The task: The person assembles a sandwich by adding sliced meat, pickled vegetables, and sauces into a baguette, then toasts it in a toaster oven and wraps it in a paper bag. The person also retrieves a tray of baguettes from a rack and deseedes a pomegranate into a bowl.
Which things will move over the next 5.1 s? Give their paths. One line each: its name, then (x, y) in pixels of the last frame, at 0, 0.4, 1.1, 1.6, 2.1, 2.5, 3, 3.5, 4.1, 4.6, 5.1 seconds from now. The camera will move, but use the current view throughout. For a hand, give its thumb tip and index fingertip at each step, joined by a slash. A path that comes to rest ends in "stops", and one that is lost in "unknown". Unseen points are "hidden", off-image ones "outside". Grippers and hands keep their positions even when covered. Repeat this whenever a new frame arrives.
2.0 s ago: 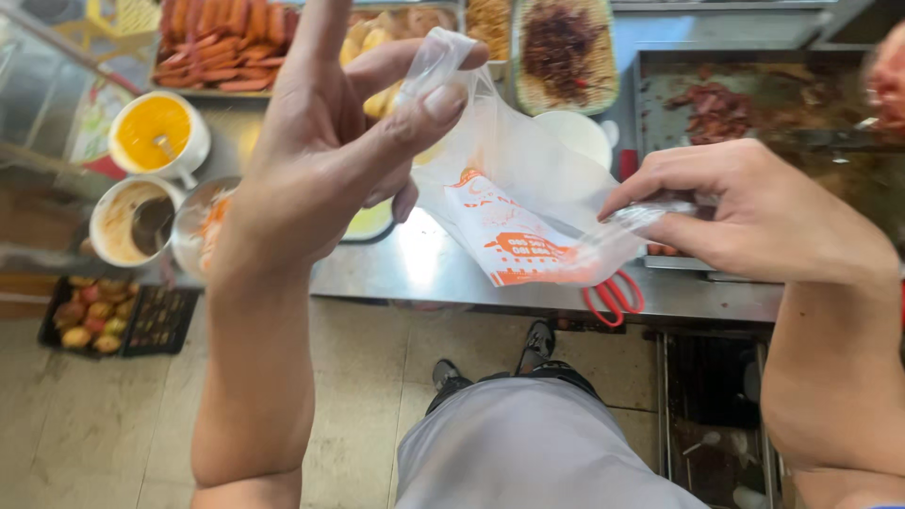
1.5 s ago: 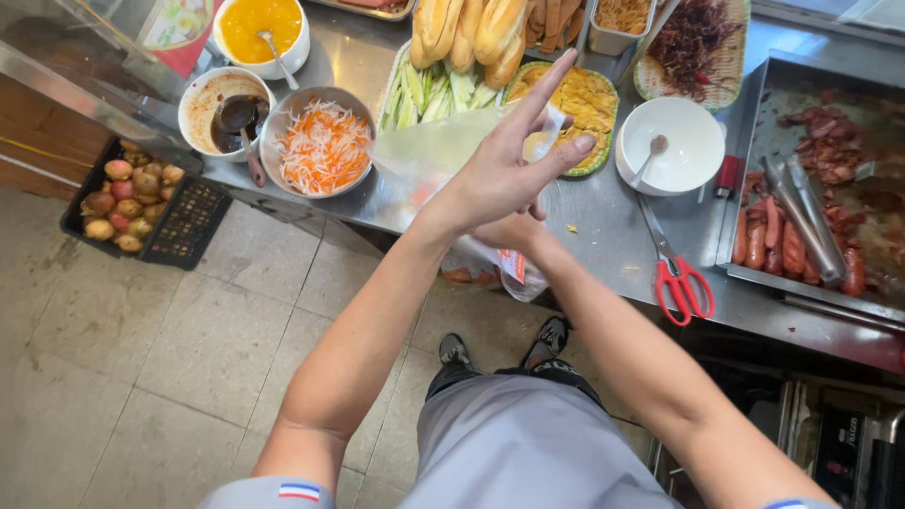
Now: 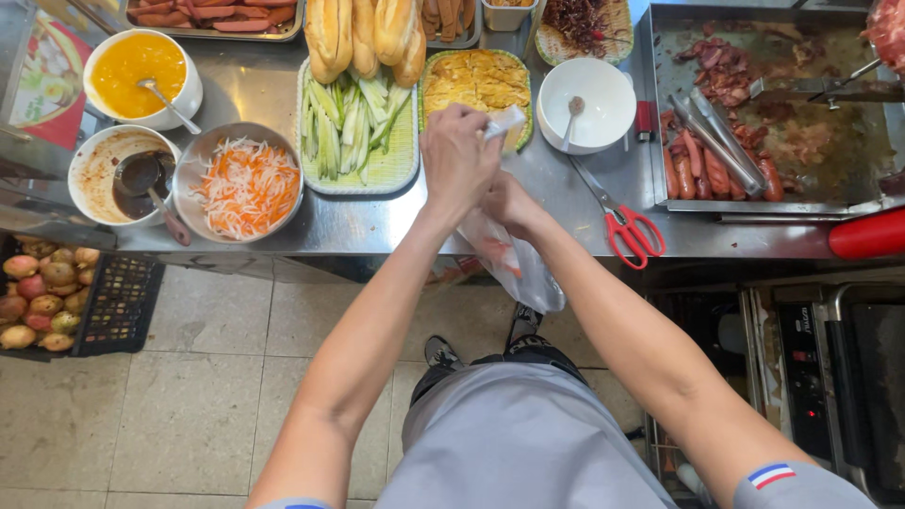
clear plastic bag with wrapped sandwich: (506, 240) (478, 189) (732, 226) outside outside outside hidden hidden hidden hidden hidden
blue banknote: hidden hidden hidden outside outside (641, 76) (536, 145) (444, 217) (356, 286) (286, 260) hidden
metal cash drawer: hidden hidden hidden hidden hidden hidden hidden (254, 243) (270, 255) (261, 257) (235, 304)
left hand: (507, 135)/(493, 121) (443, 81)/(446, 95) (827, 180)/(850, 98) outside outside (649, 75)/(646, 79) (523, 142)/(537, 148) (382, 222)/(402, 231) (273, 260)/(291, 260) (264, 292)/(288, 289) (271, 328)/(288, 306)
right hand: (466, 196)/(462, 188) (469, 206)/(479, 186) (838, 165)/(838, 79) outside outside outside unknown

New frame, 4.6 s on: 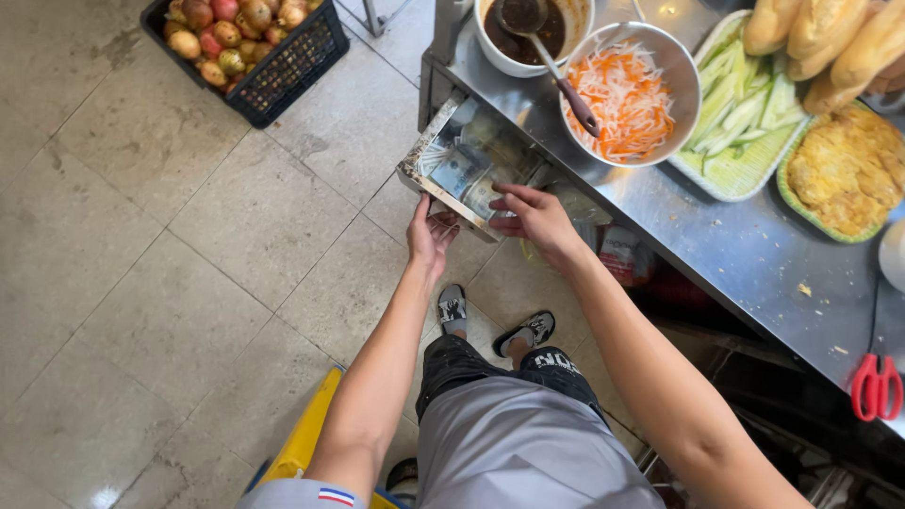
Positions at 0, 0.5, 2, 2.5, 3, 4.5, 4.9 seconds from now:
metal cash drawer: (464, 167) (415, 204) hidden hidden hidden hidden (432, 144)
left hand: (423, 197)/(440, 203) (425, 240)/(434, 220) unknown
right hand: (514, 197)/(502, 185) (799, 321)/(782, 296) outside outside outside outside outside

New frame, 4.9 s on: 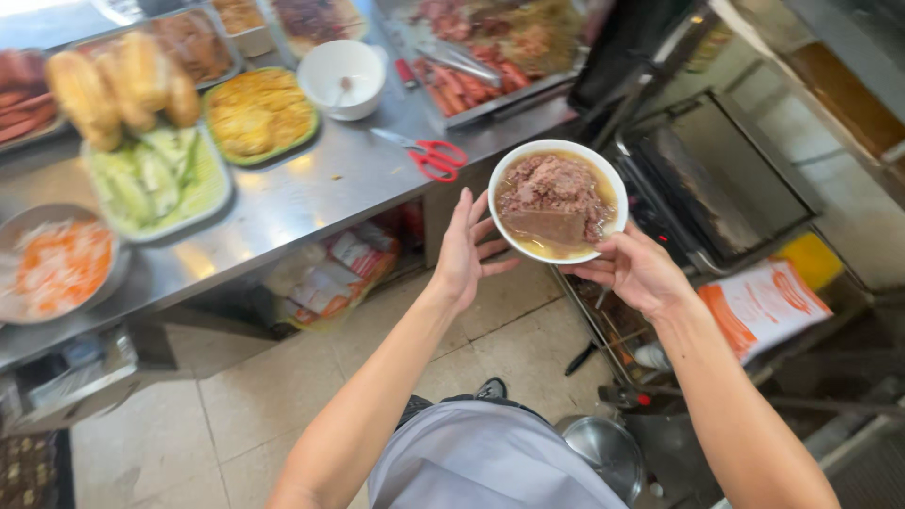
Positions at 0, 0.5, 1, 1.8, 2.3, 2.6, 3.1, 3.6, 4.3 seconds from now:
white bowl of pâté: (557, 201) (188, 163) outside outside outside outside stops
metal bowl of pickled carrot and daikon: (54, 263) (54, 263) (54, 263) (57, 217) (47, 218) (49, 217) (19, 212) stops
metal pâté spoon: (341, 93) (341, 93) (341, 93) (341, 93) (341, 93) (341, 93) (315, 57) (363, 70) (43, 89)
left hand: (463, 192)/(491, 189) (189, 201)/(225, 192) (93, 260)/(139, 255) (104, 270)/(105, 269) (104, 272)/(105, 270) (108, 269)/(111, 267) (182, 201)/(206, 202) (240, 114)/(255, 115) (101, 166)/(116, 161)
right hand: (601, 243)/(586, 215) (339, 176)/(325, 164) (94, 116)/(93, 105) (91, 135)/(92, 106) (89, 143)/(96, 117) (88, 134)/(85, 113) (271, 69)/(279, 64) (356, 50)/(364, 50) (50, 85)/(34, 73)

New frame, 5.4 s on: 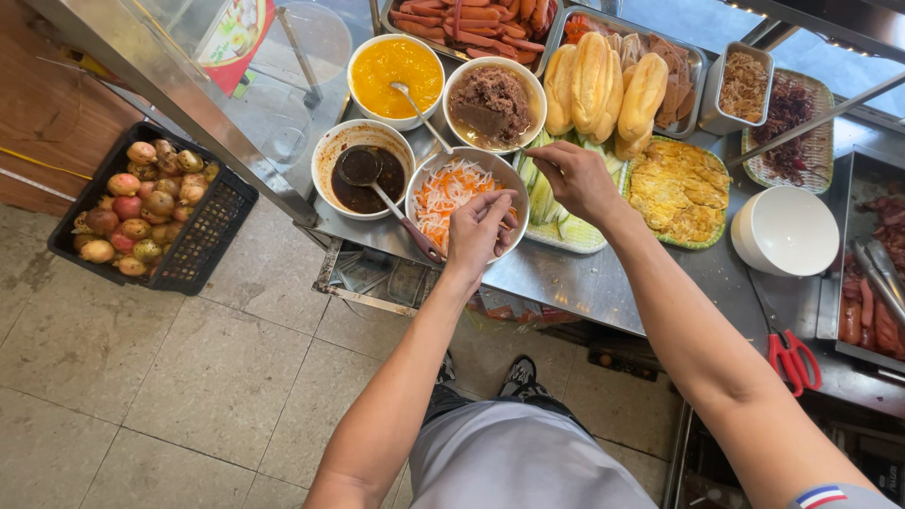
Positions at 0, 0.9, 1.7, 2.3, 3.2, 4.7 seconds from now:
left hand: (505, 199)/(516, 195) (786, 327)/(799, 330) outside unknown
right hand: (538, 162)/(530, 153) (844, 326)/(830, 319) outside outside outside outside

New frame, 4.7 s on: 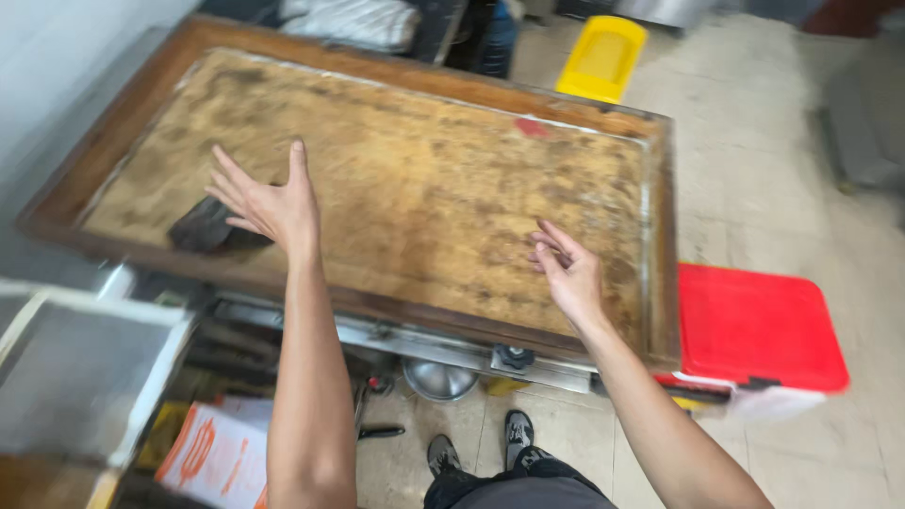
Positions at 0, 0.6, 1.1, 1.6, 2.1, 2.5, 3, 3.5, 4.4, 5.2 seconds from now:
left hand: (318, 152)/(245, 148) outside outside outside outside outside outside outside outside outside
right hand: (542, 245)/(542, 222) outside outside outside outside outside outside outside outside outside

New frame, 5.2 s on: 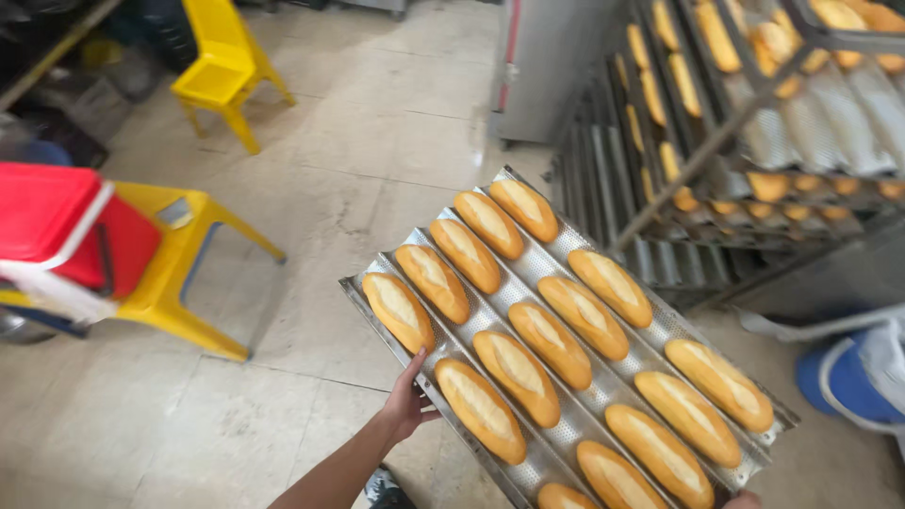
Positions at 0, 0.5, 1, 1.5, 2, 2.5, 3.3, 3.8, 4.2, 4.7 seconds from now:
metal tray of baguettes: (566, 361) (206, 296) outside outside outside outside outside outside hidden hidden
left hand: (421, 352)/(434, 360) (127, 404)/(157, 376) outside outside outside outside outside outside outside outside
right hand: (769, 440)/(756, 449) (477, 228)/(475, 233) (201, 201)/(204, 205) outside outside outside outside outside outside outside

